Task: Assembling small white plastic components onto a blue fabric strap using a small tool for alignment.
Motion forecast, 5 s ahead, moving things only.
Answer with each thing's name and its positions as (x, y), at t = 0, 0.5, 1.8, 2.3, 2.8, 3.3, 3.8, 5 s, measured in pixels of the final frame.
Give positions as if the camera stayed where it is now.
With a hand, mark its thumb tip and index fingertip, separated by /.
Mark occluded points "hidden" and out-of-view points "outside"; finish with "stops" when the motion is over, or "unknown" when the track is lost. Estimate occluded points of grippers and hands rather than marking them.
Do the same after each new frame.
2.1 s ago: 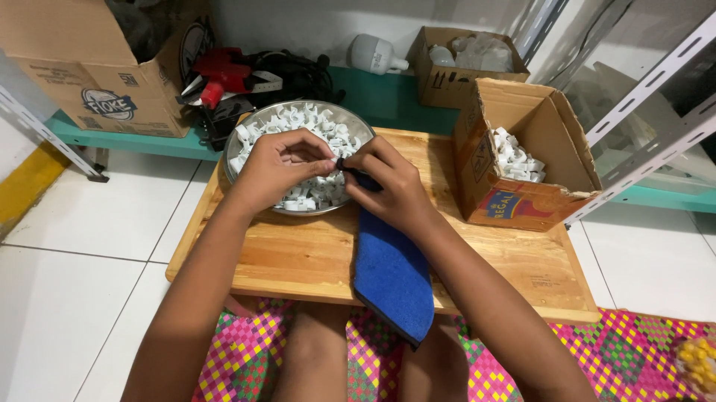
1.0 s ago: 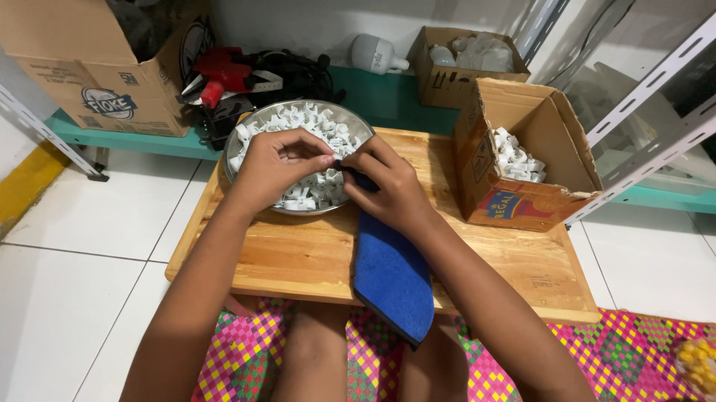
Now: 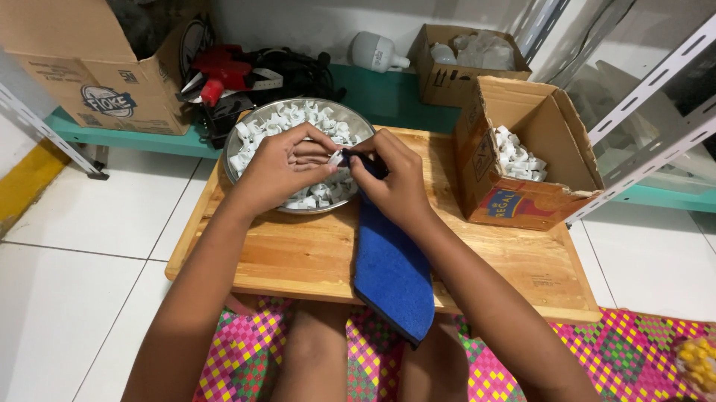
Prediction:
left hand: (333, 172)/(334, 146) (333, 176)/(335, 151) (334, 162)/(335, 159) (334, 161)/(332, 156) (335, 158)/(329, 153) stops

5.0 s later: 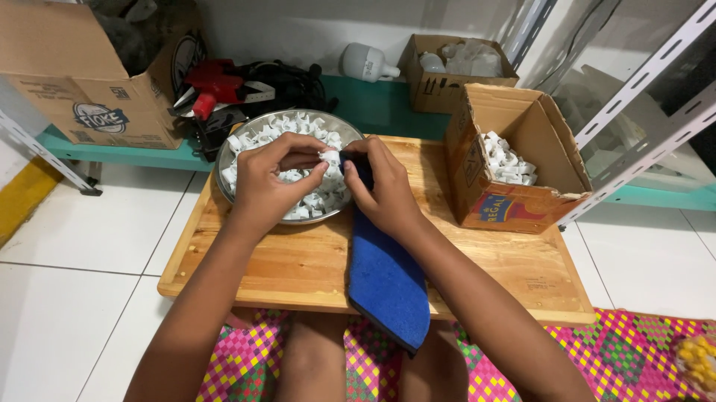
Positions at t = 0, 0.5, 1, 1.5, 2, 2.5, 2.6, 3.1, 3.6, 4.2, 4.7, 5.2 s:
small white plastic clip: (330, 157) (336, 154) (529, 156) hidden hidden hidden hidden hidden hidden hidden hidden hidden
small white plastic clip: hidden hidden hidden hidden hidden (319, 179) (321, 177) (328, 160) (343, 162) stops
left hand: (326, 165)/(324, 148) (335, 160)/(330, 151) (522, 168)/(530, 160) (512, 146)/(524, 137) (310, 158)/(309, 157) (312, 186)/(316, 176) (315, 185)/(319, 176) (319, 162)/(324, 158) (336, 186)/(340, 151) (336, 173)/(341, 144) stops
right hand: (349, 164)/(346, 151) (351, 162)/(348, 152) (361, 157)/(364, 155) (366, 160)/(370, 154) (358, 163)/(358, 152) (364, 160)/(364, 148) (363, 161)/(362, 150) (352, 168)/(347, 161) (353, 163)/(352, 158) (354, 168)/(347, 160) (352, 169)/(346, 160) (351, 162)/(351, 159)

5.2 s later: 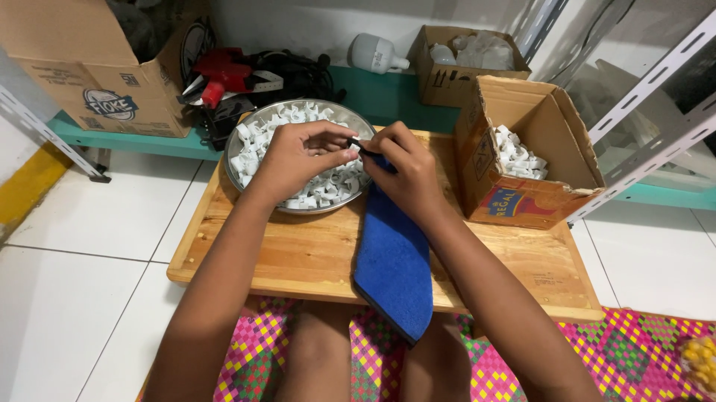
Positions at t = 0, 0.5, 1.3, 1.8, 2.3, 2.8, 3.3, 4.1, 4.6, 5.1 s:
left hand: (353, 159)/(354, 133) (355, 161)/(356, 129) (352, 157)/(352, 134) (349, 159)/(350, 132) (351, 167)/(354, 136) (351, 163)/(350, 144) (348, 157)/(340, 139) (349, 157)/(341, 138) (348, 158)/(344, 139) (350, 163)/(346, 140)

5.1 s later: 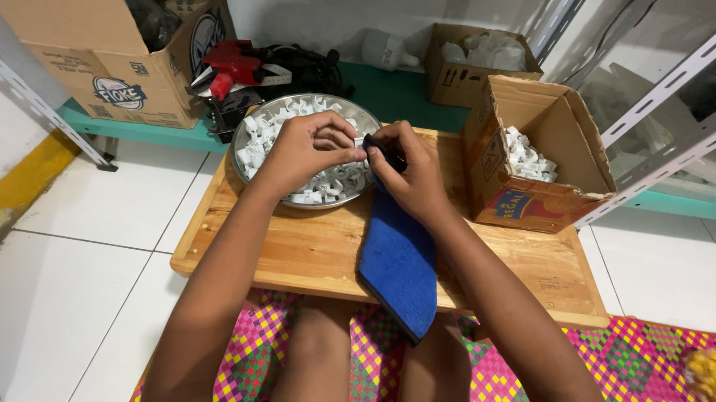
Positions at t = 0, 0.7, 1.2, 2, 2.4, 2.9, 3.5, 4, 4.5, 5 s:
left hand: (360, 159)/(356, 136) (357, 159)/(358, 126) (354, 159)/(357, 134) (359, 156)/(355, 135) (359, 153)/(354, 130) (360, 155)/(354, 133) (362, 162)/(355, 134) (362, 162)/(357, 134) (358, 144)/(360, 128) (358, 140)/(359, 130)

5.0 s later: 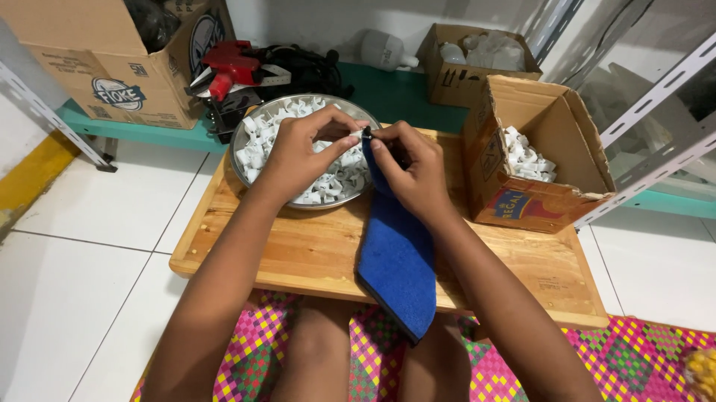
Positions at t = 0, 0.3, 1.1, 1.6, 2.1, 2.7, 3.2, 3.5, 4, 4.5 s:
blue cloth with black edging: (398, 238) (399, 238) (400, 238) (400, 239) (399, 239) (412, 248) (398, 240) stops
small white plastic clip: (357, 134) (362, 133) (367, 131) (364, 134) (394, 137) hidden hidden hidden hidden hidden
small white plastic clip: hidden hidden hidden hidden hidden hidden hidden hidden (317, 141) (330, 133)
left hand: (357, 140)/(359, 130) (358, 140)/(358, 129) (358, 138)/(360, 127) (362, 138)/(363, 130) (390, 144)/(390, 134) (554, 135)/(564, 120) (309, 143)/(309, 142) (318, 144)/(312, 136) (316, 150)/(311, 139) (326, 140)/(331, 135)
right hand: (372, 144)/(371, 138) (377, 140)/(376, 135) (379, 142)/(379, 134) (378, 143)/(379, 134) (370, 148)/(378, 142) (387, 146)/(389, 138) (381, 148)/(380, 138) (378, 148)/(379, 139) (377, 150)/(377, 144) (376, 151)/(374, 145)

